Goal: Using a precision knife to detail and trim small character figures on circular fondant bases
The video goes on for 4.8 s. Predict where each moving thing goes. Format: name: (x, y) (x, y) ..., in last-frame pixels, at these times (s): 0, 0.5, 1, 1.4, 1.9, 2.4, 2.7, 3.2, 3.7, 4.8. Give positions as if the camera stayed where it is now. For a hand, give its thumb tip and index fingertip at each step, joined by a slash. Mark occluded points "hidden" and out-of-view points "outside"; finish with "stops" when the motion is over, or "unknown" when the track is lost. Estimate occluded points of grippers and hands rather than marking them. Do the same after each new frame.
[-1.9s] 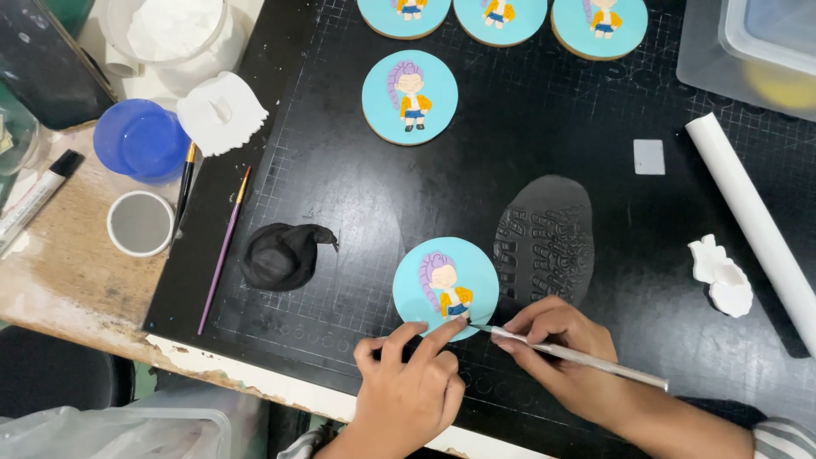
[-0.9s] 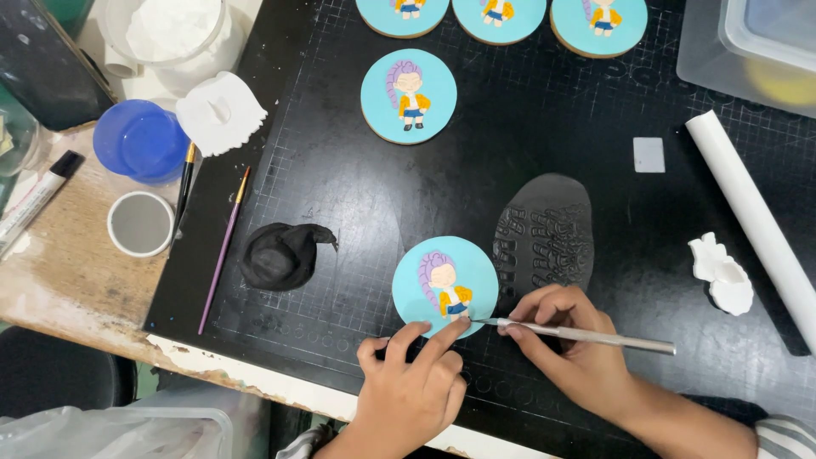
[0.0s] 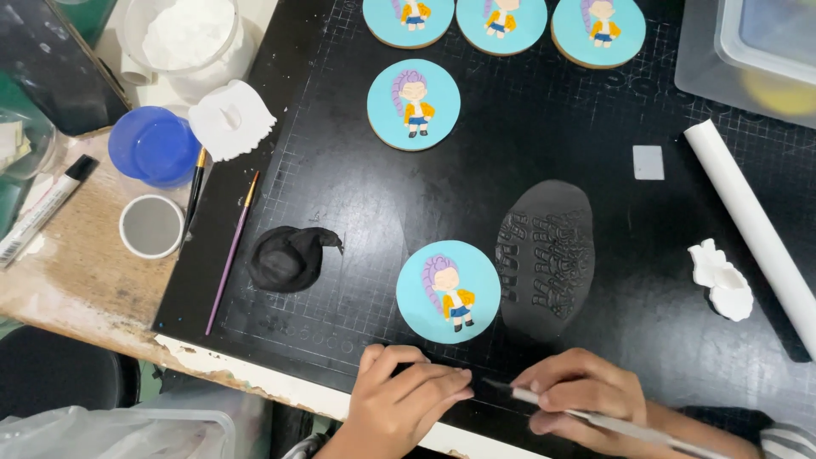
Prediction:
silver precision knife: (604, 421) (535, 408) (523, 406) (520, 405) (517, 406) (550, 390) (598, 387) (594, 390) (584, 382) (679, 354)
blue fondant disc with girl figure: (449, 291) (449, 291) (449, 291) (449, 291) (449, 291) (449, 291) (449, 297) (413, 188) (410, 181) (410, 181)
blue fondant disc with girl figure: (408, 11) (408, 11) (408, 11) (408, 11) (408, 11) (408, 11) (408, 11) (408, 11) outside (456, 229)
left hand: (473, 387)/(466, 375) (437, 400)/(416, 407) (450, 399)/(423, 410) (449, 399)/(423, 410) (449, 396)/(423, 411) (451, 362)/(418, 331) (477, 337)/(465, 279) (426, 238)/(416, 141) (426, 38)/outside (452, 296)/(459, 127)
right hand: (530, 421)/(540, 404) (500, 376)/(513, 374) (488, 370)/(498, 373) (485, 369)/(500, 374) (484, 372)/(501, 379) (522, 362)/(535, 373) (562, 357)/(589, 366) (549, 356)/(576, 369) (548, 361)/(574, 376) (609, 296)/(634, 311)

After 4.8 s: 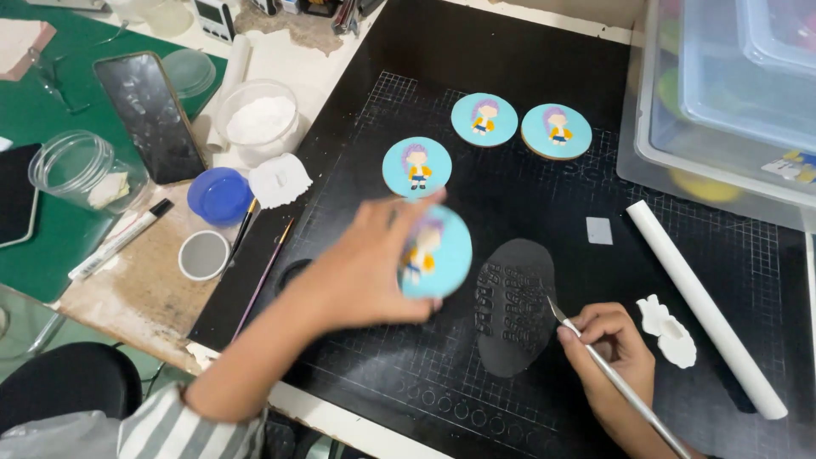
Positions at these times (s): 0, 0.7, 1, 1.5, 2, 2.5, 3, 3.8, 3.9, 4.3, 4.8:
silver precision knife: (618, 381) (604, 362) (628, 330) (628, 338) (604, 266) (571, 273) (565, 282) stops
blue fondant disc with girl figure: (431, 252) (437, 351) (442, 351) (435, 357) (426, 334) (425, 326) stops
left hand: (431, 312)/(441, 192) (448, 413)/(422, 317) (446, 399)/(424, 319) (445, 410)/(427, 326) (447, 385)/(418, 313) (393, 369)/(393, 380) (394, 368)/(389, 394) (382, 377)/(387, 398) stops
right hand: (563, 332)/(582, 344) (554, 332)/(568, 329) (586, 321)/(594, 308) (590, 332)/(598, 332) (576, 266)/(578, 260) (532, 272)/(547, 273) (526, 278)/(536, 279) stops

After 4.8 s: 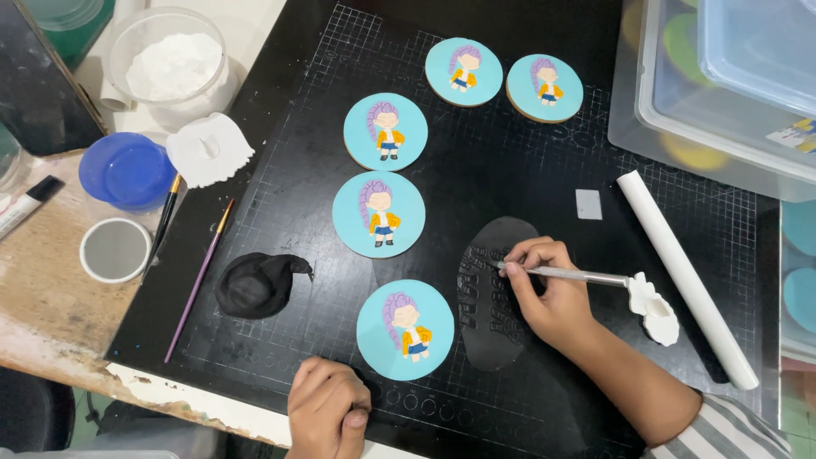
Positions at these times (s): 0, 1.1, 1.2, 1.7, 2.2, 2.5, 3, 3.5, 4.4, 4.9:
silver precision knife: (558, 273) (557, 275) (557, 275) (552, 266) (549, 271) (548, 273) (574, 281) (550, 307) stops
left hand: (353, 409)/(362, 417) (355, 405)/(361, 413) (355, 404)/(361, 415) (358, 403)/(364, 411) (357, 407)/(364, 411) (356, 405)/(363, 411) (349, 408)/(359, 415) (352, 396)/(362, 407) (361, 382)/(368, 402) (361, 378)/(367, 400)
right hand: (513, 264)/(524, 269) (510, 265)/(526, 270) (510, 266)/(527, 270) (507, 263)/(523, 242) (506, 268)/(519, 240) (505, 270)/(517, 242) (525, 270)/(545, 269) (503, 291)/(516, 294) stops

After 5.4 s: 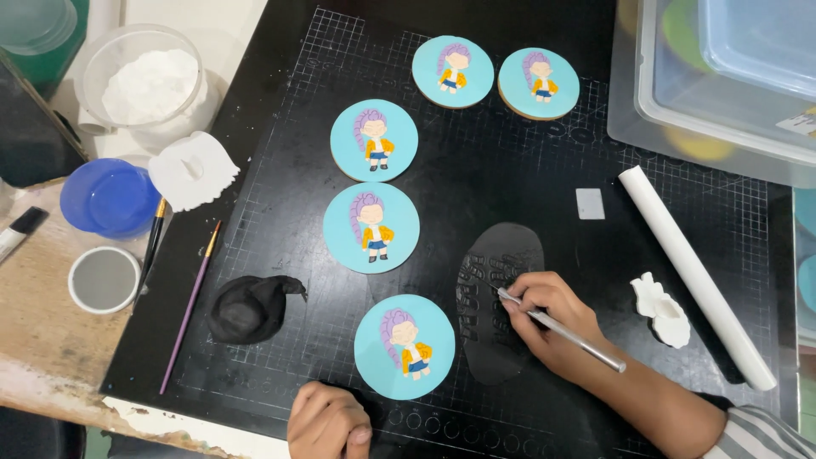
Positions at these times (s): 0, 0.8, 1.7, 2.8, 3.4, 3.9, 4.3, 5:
silver precision knife: (556, 328) (524, 209) (517, 211) (521, 207) (524, 204) (526, 203) (527, 208) (528, 209)
right hand: (509, 308)/(523, 312) (502, 243)/(507, 193) (497, 246)/(501, 193) (500, 240)/(510, 185) (501, 237)/(512, 181) (503, 237)/(516, 180) (501, 241)/(512, 189) (501, 243)/(513, 193)

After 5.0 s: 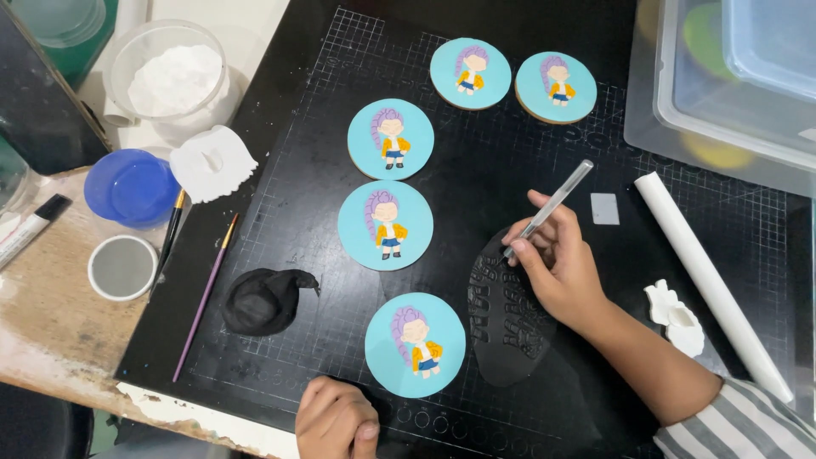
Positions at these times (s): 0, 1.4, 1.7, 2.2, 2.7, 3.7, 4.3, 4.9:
silver precision knife: (546, 212) (527, 201) (529, 196) (523, 202) (547, 209) (501, 340) stops
left hand: (365, 418)/(375, 430) (367, 417)/(375, 432) (365, 416)/(373, 431) (366, 416)/(374, 429) (366, 424)/(372, 433) (431, 437)/(422, 413) (429, 426)/(421, 401) (431, 424)/(423, 393)
right hand: (517, 245)/(531, 194) (507, 236)/(517, 186) (509, 232)/(517, 183) (505, 236)/(514, 184) (525, 230)/(536, 198) (461, 364)/(487, 344) stops

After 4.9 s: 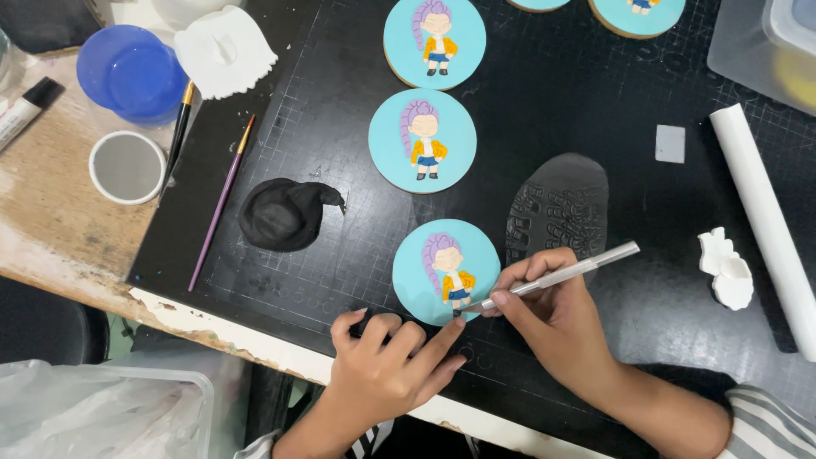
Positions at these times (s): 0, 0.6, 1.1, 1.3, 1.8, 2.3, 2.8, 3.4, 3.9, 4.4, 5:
silver precision knife: (549, 279) (551, 280) (552, 280) (554, 279) (559, 281) (560, 279) (564, 283) (584, 393) (534, 387) (521, 384) (519, 379)
left hand: (461, 353)/(455, 323) (459, 352)/(455, 322) (462, 352)/(453, 315) (462, 352)/(454, 312) (462, 348)/(456, 311) (463, 349)/(460, 324) (467, 352)/(461, 313) (466, 353)/(468, 315) (445, 333)/(438, 299) (443, 335)/(402, 270) (459, 333)/(423, 261)
right hand: (499, 296)/(529, 280) (499, 296)/(528, 280) (499, 297)/(528, 282) (502, 297)/(532, 279) (505, 296)/(531, 277) (505, 294)/(532, 275) (509, 296)/(535, 278) (535, 377)/(565, 381) (512, 377)/(506, 365) (500, 374)/(502, 373) (493, 377)/(495, 362)

